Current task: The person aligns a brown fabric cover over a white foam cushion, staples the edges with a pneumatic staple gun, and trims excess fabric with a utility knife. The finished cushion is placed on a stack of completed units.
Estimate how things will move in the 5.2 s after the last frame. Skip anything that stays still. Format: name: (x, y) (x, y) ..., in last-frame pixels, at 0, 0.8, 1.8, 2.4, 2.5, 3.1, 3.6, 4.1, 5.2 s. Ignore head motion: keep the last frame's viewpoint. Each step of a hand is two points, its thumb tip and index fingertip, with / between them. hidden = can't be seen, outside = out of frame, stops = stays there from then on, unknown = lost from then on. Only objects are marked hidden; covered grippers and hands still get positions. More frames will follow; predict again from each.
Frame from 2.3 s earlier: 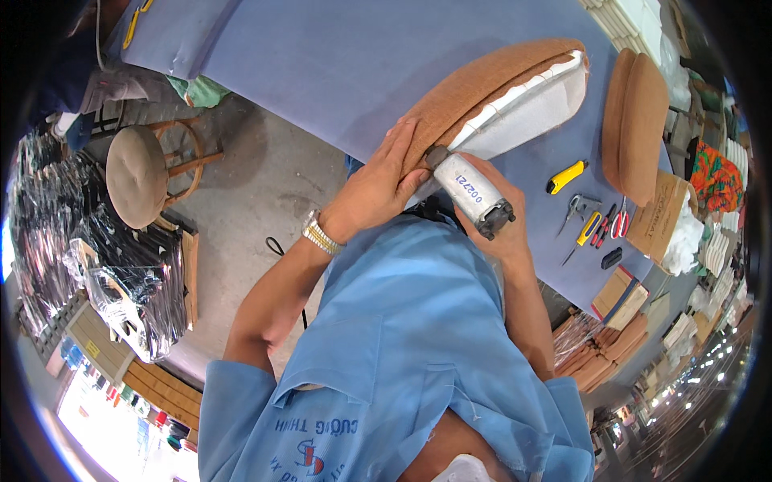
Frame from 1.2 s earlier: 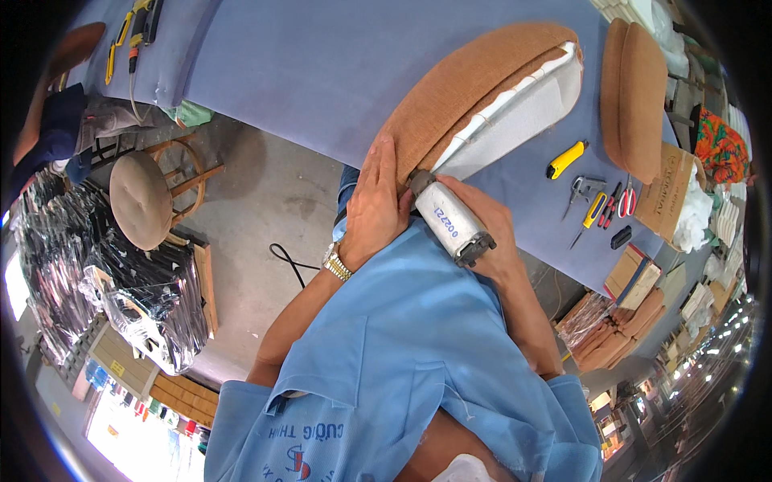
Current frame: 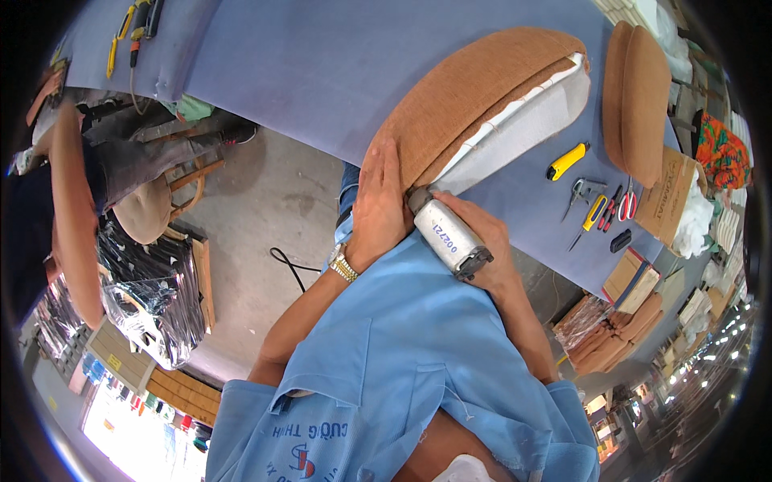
brown cushion with white lining: (480, 111) (476, 107) (477, 112) (473, 107) (471, 103) (484, 105) outside (350, 63) (374, 95)
silver pneumatic staple gun: (449, 233) (442, 218) (431, 245) (426, 233) (443, 241) (505, 181) stops
left hand: (402, 200)/(385, 141) (401, 202)/(382, 138) (388, 212)/(377, 149) (390, 201)/(371, 143) (394, 193)/(368, 141) (428, 184)/(412, 132) (433, 141)/(422, 52) (350, 100)/(334, 41) (401, 122)/(379, 70)
right hand: (438, 246)/(438, 193) (433, 234)/(435, 180) (423, 255)/(423, 202) (421, 254)/(421, 195) (441, 259)/(443, 201) (504, 83)/(508, 75) outside (370, 63)/(349, 24) (560, 176)/(572, 170)

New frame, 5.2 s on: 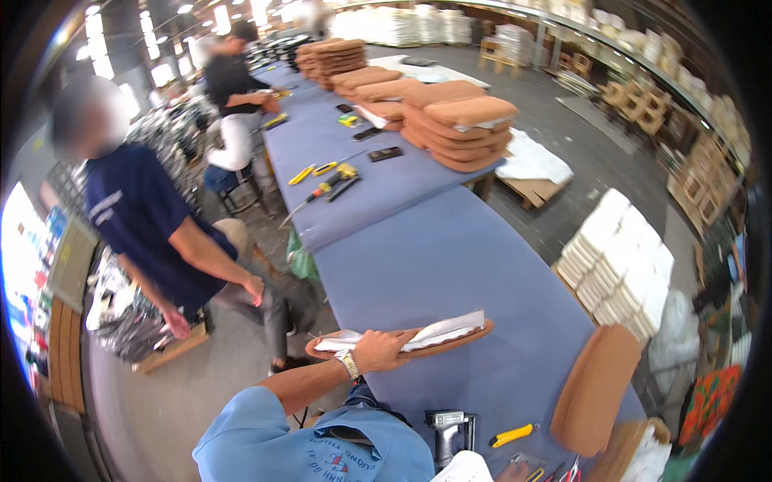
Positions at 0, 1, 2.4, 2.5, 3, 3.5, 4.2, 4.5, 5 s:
brown cushion with white lining: (404, 339) (414, 341) (437, 339) (430, 338) (430, 335) (439, 334) stops
yellow utility knife: (513, 435) (513, 435) (507, 423) (515, 407) (542, 345) (510, 306) (494, 300) (490, 305) (489, 315)
left hand: (408, 361)/(415, 327) (434, 344)/(423, 312) (457, 289)/(458, 267) (465, 289)/(463, 272) (476, 280)/(469, 273) (477, 279)/(469, 278) (470, 273)/(466, 279) stops
right hand: (509, 458)/(522, 456) (514, 456)/(524, 460) (510, 423)/(519, 413) (518, 411)/(523, 397) (548, 350)/(545, 332) (502, 293)/(510, 288) (483, 288)/(492, 281) (479, 292)/(487, 285) (477, 303)/(483, 295)

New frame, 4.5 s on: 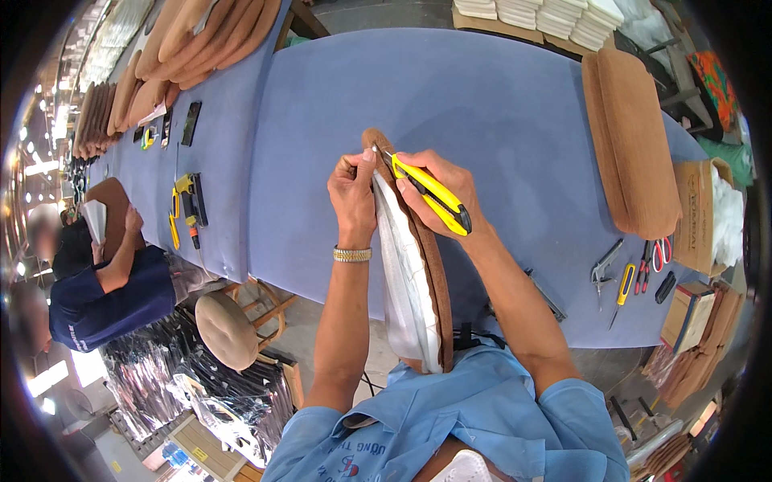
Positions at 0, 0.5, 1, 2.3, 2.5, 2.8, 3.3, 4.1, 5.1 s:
brown cushion with white lining: (413, 259) (411, 260) (407, 263) (403, 259) (403, 261) (405, 264) (403, 266) (391, 247) (404, 241)
yellow utility knife: (431, 194) (439, 207) (442, 230) (429, 199) (435, 215) (440, 229) (455, 284) (473, 321) (489, 309)
brown and white fabric strip: hidden hidden hidden hidden hidden hidden hidden (427, 242) (449, 238)
left hand: (367, 151)/(370, 160) (361, 149)/(363, 162) (371, 163)/(369, 176) (371, 140)/(365, 153) (382, 135)/(374, 146) (373, 133)/(370, 144) (374, 121)/(364, 137) (437, 264)/(417, 246) (448, 239)/(442, 240)
right hand: (402, 179)/(402, 159) (413, 197)/(411, 178) (417, 222)/(419, 202) (405, 195)/(403, 174) (410, 207)/(409, 186) (415, 219)/(415, 199) (432, 279)/(434, 257) (451, 318)/(452, 301) (465, 310)/(468, 292)

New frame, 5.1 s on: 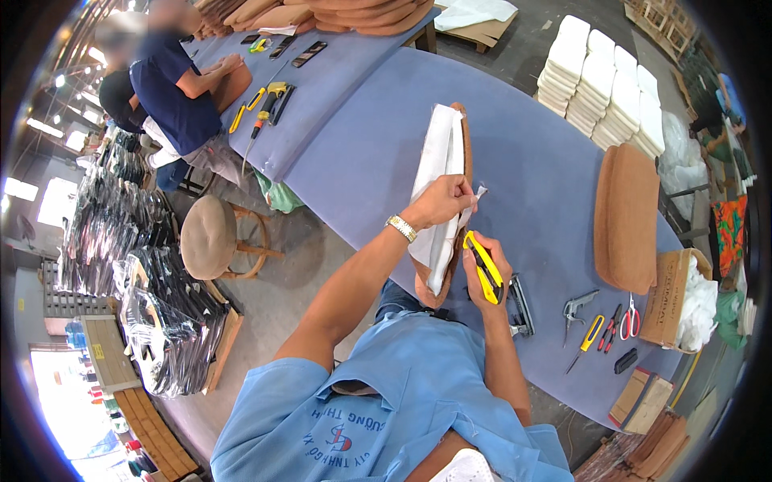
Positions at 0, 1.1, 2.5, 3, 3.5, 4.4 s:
brown cushion with white lining: (442, 187) (441, 198) (475, 206) (442, 192) (404, 194) (393, 201)
yellow utility knife: (484, 268) (462, 309) (525, 319) (541, 286) stops
brown and white fabric strip: (474, 200) (468, 238) (504, 246) (473, 243) (440, 243) (404, 214)
left hand: (474, 200)/(468, 201) (456, 246)/(452, 235) (499, 247)/(490, 246) (465, 246)/(458, 242) (435, 237)/(433, 234) (372, 222)/(368, 205)
right hand: (468, 251)/(476, 236) (446, 291)/(458, 276) (512, 297)/(514, 292) (498, 262)/(513, 239) (435, 257)/(435, 253) (431, 255)/(434, 232)

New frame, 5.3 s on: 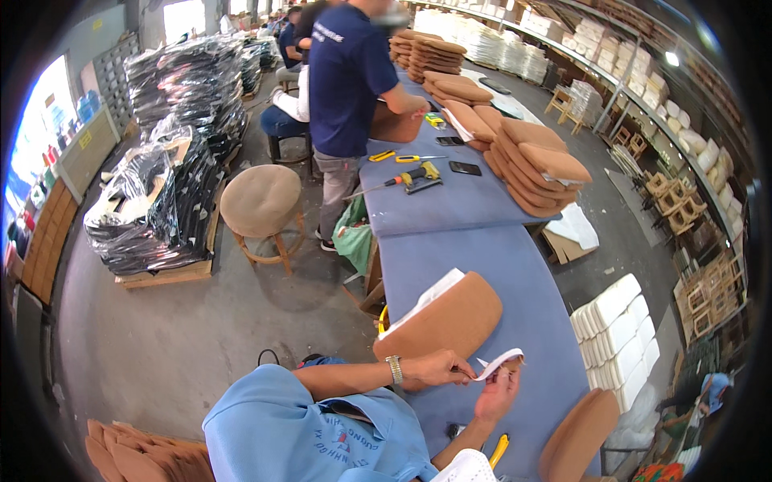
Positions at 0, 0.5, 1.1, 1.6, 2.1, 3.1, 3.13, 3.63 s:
brown and white fabric strip: (497, 363) (346, 298) (337, 299) (346, 325) (326, 334) (384, 369) (388, 360) hidden
left hand: (466, 381)/(474, 380) (343, 319)/(349, 319) (325, 307)/(342, 294) (337, 323)/(353, 321) (325, 331)/(334, 333) (301, 326)/(309, 317) (302, 328)/(311, 319) (327, 338)/(334, 332)
right hand: (501, 369)/(506, 360) (351, 300)/(353, 302) (343, 309)/(345, 309) (364, 321)/(368, 321) (323, 336)/(332, 330) (387, 395)/(385, 396) (395, 388)/(394, 390) (389, 440)/(391, 438)

